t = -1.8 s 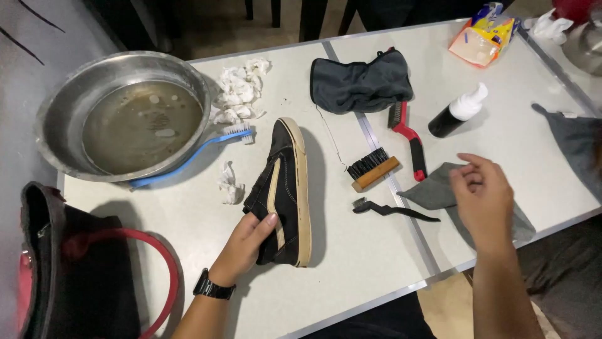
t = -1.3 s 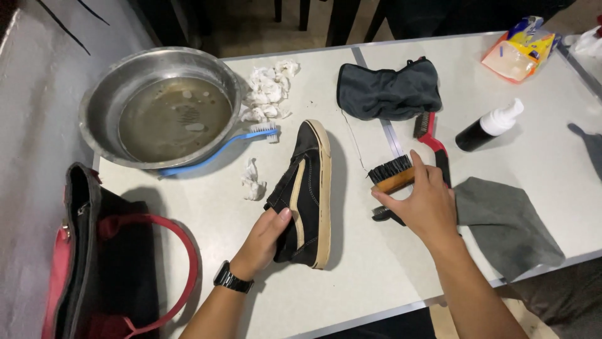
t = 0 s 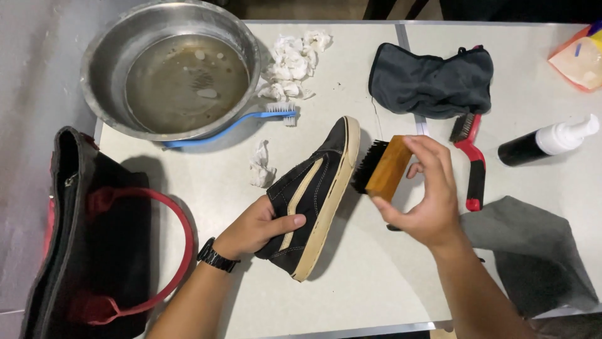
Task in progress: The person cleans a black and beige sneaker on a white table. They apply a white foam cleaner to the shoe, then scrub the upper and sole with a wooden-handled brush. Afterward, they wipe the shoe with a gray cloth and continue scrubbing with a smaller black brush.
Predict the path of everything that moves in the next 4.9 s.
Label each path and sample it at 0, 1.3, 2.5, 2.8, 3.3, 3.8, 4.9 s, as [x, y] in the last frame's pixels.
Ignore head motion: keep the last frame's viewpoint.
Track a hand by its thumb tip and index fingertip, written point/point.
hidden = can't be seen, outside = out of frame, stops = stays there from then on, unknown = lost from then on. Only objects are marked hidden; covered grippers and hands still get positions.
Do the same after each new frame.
black and beige sneaker: [312, 200] [313, 212] [304, 216] stops
wooden brush with black bristles: [383, 169] [392, 168] [412, 189] stops
black foam cleaner bottle with white pump: [546, 142] [546, 142] [539, 140] [371, 204] [370, 203] [376, 206] [339, 260]
left hand: [303, 218]/[316, 193] [298, 229]/[311, 219] [294, 230]/[311, 215] [297, 230]/[309, 221] [295, 229]/[306, 219] [292, 231]/[305, 221] [290, 230]/[306, 219]
right hand: [377, 196]/[407, 140] [368, 192]/[398, 156] [523, 147]/outside [358, 214]/[356, 173] [355, 213]/[355, 174] [362, 224]/[362, 166] [329, 273]/[326, 231]

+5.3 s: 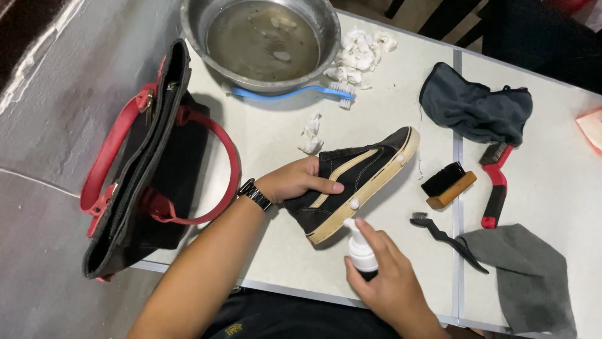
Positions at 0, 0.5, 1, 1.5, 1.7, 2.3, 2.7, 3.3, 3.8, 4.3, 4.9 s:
wooden brush with black bristles: [449, 186] [449, 186] [449, 186] [449, 186] [449, 186] [449, 186] [449, 186] [449, 186] [466, 185] [476, 176] [457, 173]
black foam cleaner bottle with white pump: [362, 253] [352, 253] [386, 231] [392, 211] [392, 210] [419, 190] [517, 189] [567, 203] [573, 201] stops
right hand: [347, 263]/[357, 220] [347, 264]/[342, 225] [371, 243]/[397, 192] [381, 220]/[388, 180] [383, 219]/[386, 179] [413, 206]/[403, 168] [495, 187]/[584, 157] [544, 192]/[601, 194] [436, 212]/[491, 156] [449, 202]/[517, 157] [414, 211]/[485, 157]

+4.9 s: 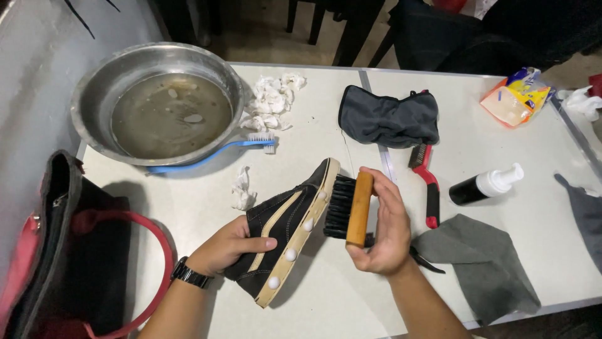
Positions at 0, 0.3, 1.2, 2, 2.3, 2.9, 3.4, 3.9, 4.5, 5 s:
wooden brush with black bristles: [351, 208] [348, 205] [337, 210] [358, 206] [316, 250] [335, 205] [283, 291] [289, 272] [336, 202] [355, 166]
right hand: [340, 245]/[381, 179] [346, 242]/[369, 186] [332, 248]/[356, 193] [346, 236]/[381, 185] [303, 284]/[322, 238] [316, 234]/[343, 179] [266, 327]/[275, 286] [277, 305]/[279, 262] [326, 236]/[340, 167] [339, 188]/[354, 132]

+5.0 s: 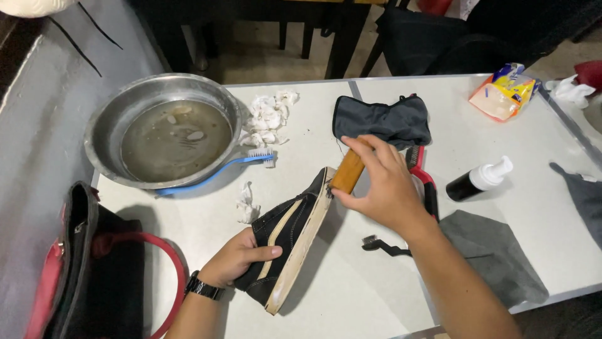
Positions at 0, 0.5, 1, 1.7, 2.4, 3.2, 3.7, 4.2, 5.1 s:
wooden brush with black bristles: [347, 171] [349, 171] [346, 166] [348, 161] [347, 160] [337, 185] [344, 174] [342, 174] [333, 195]
left hand: [282, 250]/[293, 233] [282, 250]/[295, 238] [282, 249]/[291, 239] [283, 250]/[291, 245] [282, 247]/[294, 233] [282, 249]/[293, 238] [284, 249]/[294, 236] [282, 249]/[292, 239] [283, 250]/[293, 242]
right hand: [335, 193]/[344, 140] [338, 199]/[336, 144] [336, 190]/[331, 137] [337, 183]/[341, 127] [335, 181]/[338, 125] [323, 219]/[320, 160] [330, 204]/[333, 144] [328, 203]/[331, 139] [330, 234]/[315, 171]

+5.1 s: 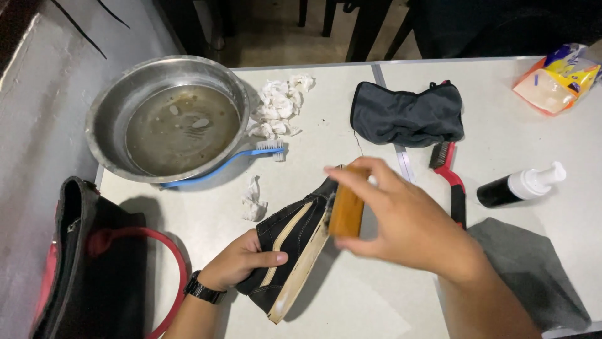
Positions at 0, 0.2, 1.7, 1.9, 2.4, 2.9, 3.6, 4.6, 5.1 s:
wooden brush with black bristles: [347, 202] [355, 183] [333, 221] [337, 212] [343, 200] [348, 184] [351, 174] [359, 162] [353, 175]
left hand: [289, 256]/[300, 247] [288, 256]/[296, 247] [288, 255]/[302, 235] [287, 255]/[300, 236] [286, 255]/[301, 235] [287, 255]/[301, 232] [286, 256]/[300, 230] [287, 256]/[298, 238] [287, 255]/[301, 229]
right hand: [341, 246]/[328, 174] [336, 216]/[341, 151] [322, 270]/[308, 192] [323, 257]/[312, 183] [327, 239]/[319, 174] [349, 214]/[331, 148] [354, 201]/[342, 136] [357, 184]/[353, 126] [343, 206]/[337, 167]

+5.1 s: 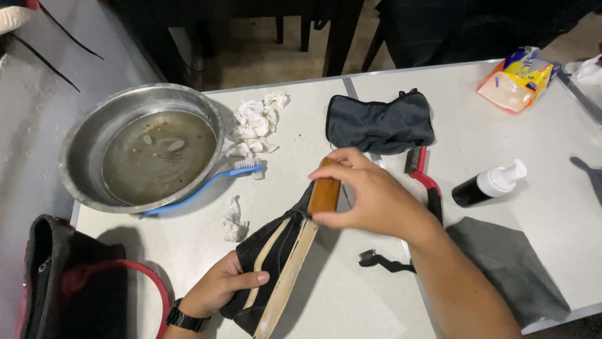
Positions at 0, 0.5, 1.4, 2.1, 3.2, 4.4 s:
wooden brush with black bristles: [325, 189] [340, 180] [334, 189] [328, 192] outside outside
left hand: [269, 274]/[282, 246] [270, 275]/[283, 249] [269, 275]/[284, 251] [271, 273]/[284, 258] [266, 275]/[273, 268] [267, 273]/[271, 263]
right hand: [317, 221]/[310, 183] [321, 210]/[334, 174] [314, 219]/[325, 179] [305, 225]/[322, 174] outside outside

